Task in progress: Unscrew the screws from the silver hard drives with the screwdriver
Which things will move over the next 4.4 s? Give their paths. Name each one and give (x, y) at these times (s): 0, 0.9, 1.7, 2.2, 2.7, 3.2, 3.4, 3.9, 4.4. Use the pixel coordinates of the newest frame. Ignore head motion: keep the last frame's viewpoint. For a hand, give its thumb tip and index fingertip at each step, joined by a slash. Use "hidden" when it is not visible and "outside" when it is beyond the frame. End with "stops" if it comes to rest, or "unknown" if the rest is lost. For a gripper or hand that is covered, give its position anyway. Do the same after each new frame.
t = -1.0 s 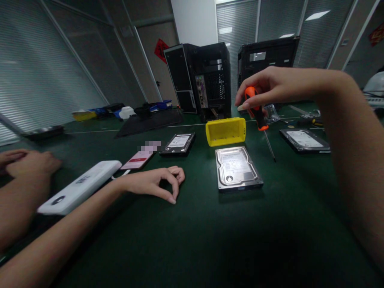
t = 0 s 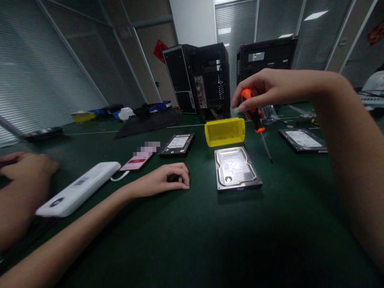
orange and black screwdriver: (256, 121) (246, 124) (235, 121) (251, 122) (253, 120) (251, 121) (238, 112) (228, 127) (228, 128)
left hand: (186, 186)/(188, 189) (222, 166)/(222, 164) (225, 172)/(221, 160) (235, 203)/(237, 187) (231, 195)/(237, 194) (230, 183)/(232, 172) (228, 170)/(226, 159) (226, 171)/(223, 160) (225, 171)/(222, 160)
right hand: (242, 114)/(234, 111) (246, 117)/(226, 108) (238, 117)/(216, 106) (252, 114)/(229, 108) (253, 109)/(233, 105) (251, 112)/(231, 104) (240, 103)/(219, 92) (225, 119)/(207, 110) (224, 121)/(207, 113)

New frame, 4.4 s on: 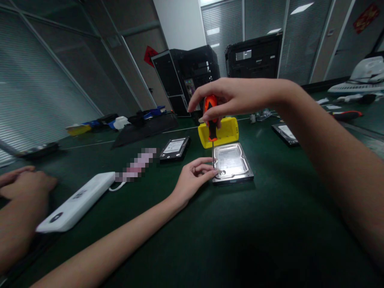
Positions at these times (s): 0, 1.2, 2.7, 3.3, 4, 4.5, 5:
orange and black screwdriver: (212, 130) (208, 141) (201, 145) (198, 149) stops
left hand: (218, 171)/(216, 161) (219, 178)/(216, 168) (215, 185)/(216, 170) (217, 185)/(216, 165) stops
right hand: (207, 124)/(191, 117) (201, 137)/(189, 133) (183, 142)/(179, 134) (182, 147)/(181, 142) stops

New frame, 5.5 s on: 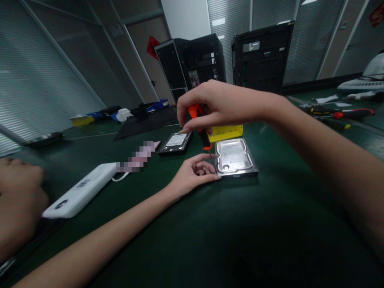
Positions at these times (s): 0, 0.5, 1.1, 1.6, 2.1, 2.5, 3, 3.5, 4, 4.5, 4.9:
right hand: (191, 135)/(187, 130) (188, 134)/(185, 131) (190, 136)/(185, 131) (188, 135)/(185, 131) (198, 133)/(180, 125) (196, 135)/(188, 128) (194, 137)/(183, 131) (194, 138)/(181, 131) (189, 140)/(181, 130) (187, 140)/(187, 126) (186, 139)/(184, 127)

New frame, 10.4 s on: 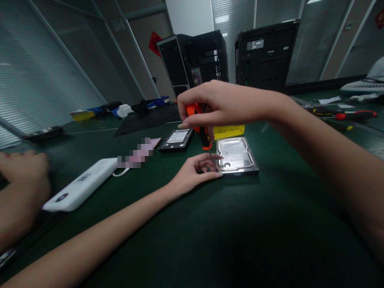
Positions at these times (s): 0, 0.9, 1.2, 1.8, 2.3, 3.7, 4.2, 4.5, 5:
right hand: (189, 129)/(189, 126) (184, 132)/(187, 127) (183, 132)/(185, 126) (182, 132)/(184, 126) (183, 132)/(184, 125) (179, 134)/(189, 128) (185, 124)/(180, 123) (185, 133)/(191, 126) (185, 124)/(197, 131)

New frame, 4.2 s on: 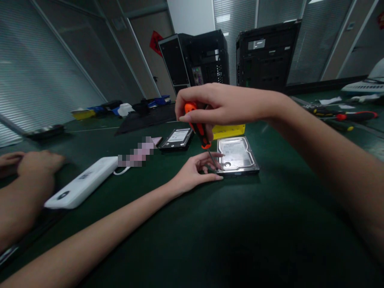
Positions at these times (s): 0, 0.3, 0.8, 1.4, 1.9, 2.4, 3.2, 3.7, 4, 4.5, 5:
right hand: (187, 122)/(182, 122) (187, 131)/(193, 124) (187, 121)/(198, 129) (193, 129)/(192, 127) (190, 117)/(198, 127) (188, 126)/(186, 116) (188, 117)/(196, 127) (184, 134)/(190, 130) (183, 117)/(194, 128) (191, 121)/(193, 129) (197, 119)/(193, 128)

